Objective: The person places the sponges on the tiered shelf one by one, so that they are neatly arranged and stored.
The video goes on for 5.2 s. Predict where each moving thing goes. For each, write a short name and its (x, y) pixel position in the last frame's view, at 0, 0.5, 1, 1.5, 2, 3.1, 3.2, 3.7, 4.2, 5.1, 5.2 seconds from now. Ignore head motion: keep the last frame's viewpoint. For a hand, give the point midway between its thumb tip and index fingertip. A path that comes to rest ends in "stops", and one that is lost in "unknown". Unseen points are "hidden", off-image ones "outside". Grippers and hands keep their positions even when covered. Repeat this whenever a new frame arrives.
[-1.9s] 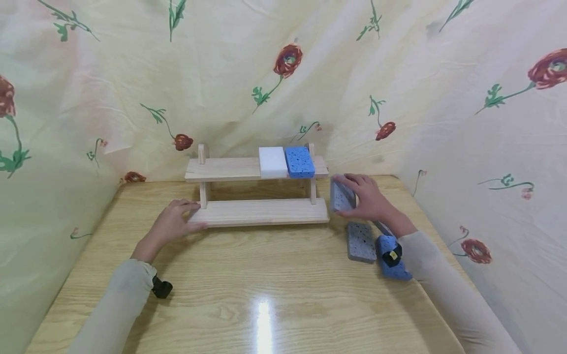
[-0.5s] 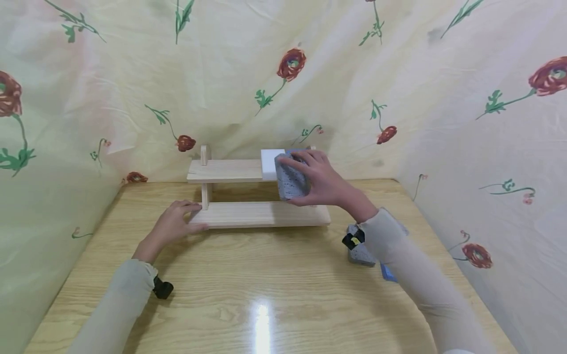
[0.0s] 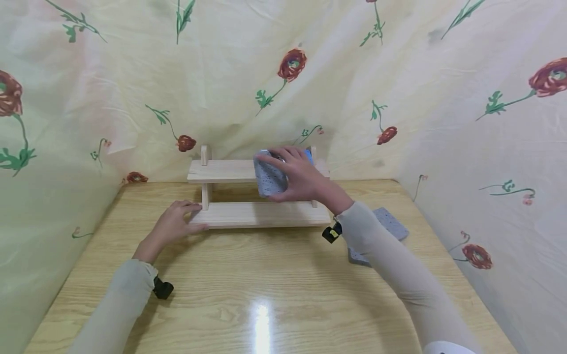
gray sponge: (270, 174) (262, 168) (255, 163) (247, 160) (244, 159) (242, 166) stops
right hand: (271, 178) (262, 172) (255, 166) (247, 161) (243, 161) (241, 168) (241, 168) (239, 167) (240, 169) stops

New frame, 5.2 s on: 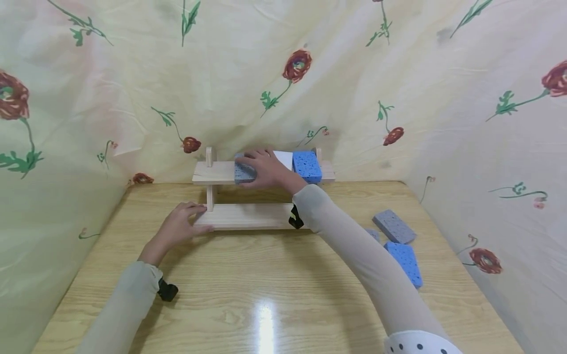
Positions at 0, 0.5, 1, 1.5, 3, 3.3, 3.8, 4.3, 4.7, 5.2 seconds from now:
gray sponge: (375, 235) (375, 235) (375, 235) (375, 235) (375, 235) (367, 247) (367, 247) (359, 247) (356, 244) (353, 237)
right hand: (246, 173) (254, 178) (281, 188) (323, 197) (367, 248) (368, 249) (366, 249) (361, 248) (359, 246) (354, 240)

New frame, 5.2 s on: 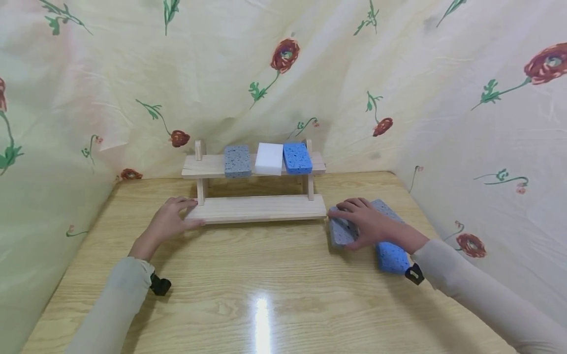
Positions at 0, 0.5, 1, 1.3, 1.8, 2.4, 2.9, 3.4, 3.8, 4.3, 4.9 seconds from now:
gray sponge: (343, 227) (325, 220) (307, 213) (302, 212) (296, 209) stops
right hand: (345, 231) (329, 224) (312, 219) (306, 217) (301, 213) (298, 211) (297, 211) (297, 211) (297, 211) (299, 210) (323, 208)

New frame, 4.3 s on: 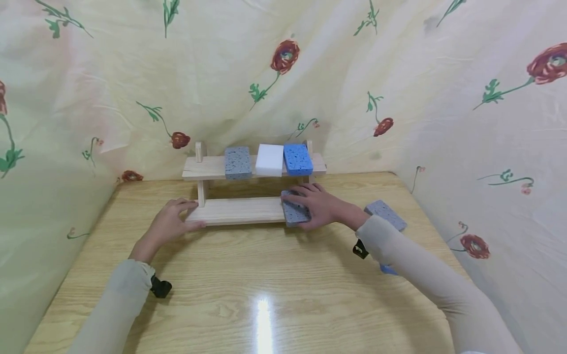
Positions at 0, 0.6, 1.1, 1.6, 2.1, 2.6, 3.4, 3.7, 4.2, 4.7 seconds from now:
gray sponge: (386, 215) (386, 215) (386, 215) (386, 215) (383, 216) (381, 215) (379, 212) (375, 207) (359, 199) (336, 198)
right hand: (300, 211) (324, 209) (358, 209) (386, 213) (384, 215) (384, 216) (383, 213) (379, 207) (363, 200) (341, 200)

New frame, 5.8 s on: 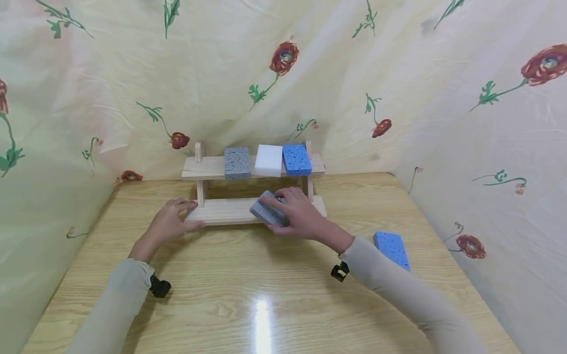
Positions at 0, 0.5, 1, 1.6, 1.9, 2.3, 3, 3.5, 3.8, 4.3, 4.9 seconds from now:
right hand: (273, 213) (263, 209) (265, 208) (271, 217) (270, 216) (269, 212) (271, 212) (291, 214) (312, 219) (352, 233) (382, 245)

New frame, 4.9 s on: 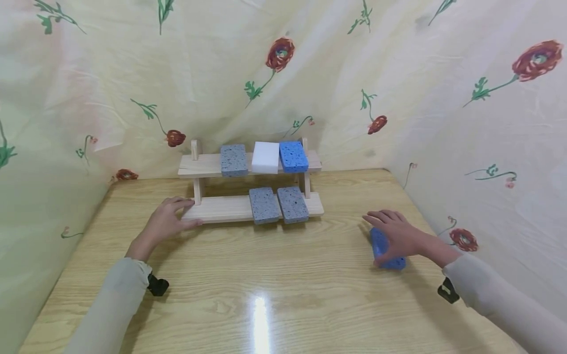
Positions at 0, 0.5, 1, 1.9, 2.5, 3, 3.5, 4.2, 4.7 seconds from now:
blue sponge: (387, 249) (386, 248) (383, 246) (351, 226) (339, 214) (324, 209) (301, 205) (266, 207) (244, 210)
right hand: (378, 240) (385, 249) (381, 246) (354, 226) (342, 215) (327, 210) (304, 207) (267, 209) (246, 211)

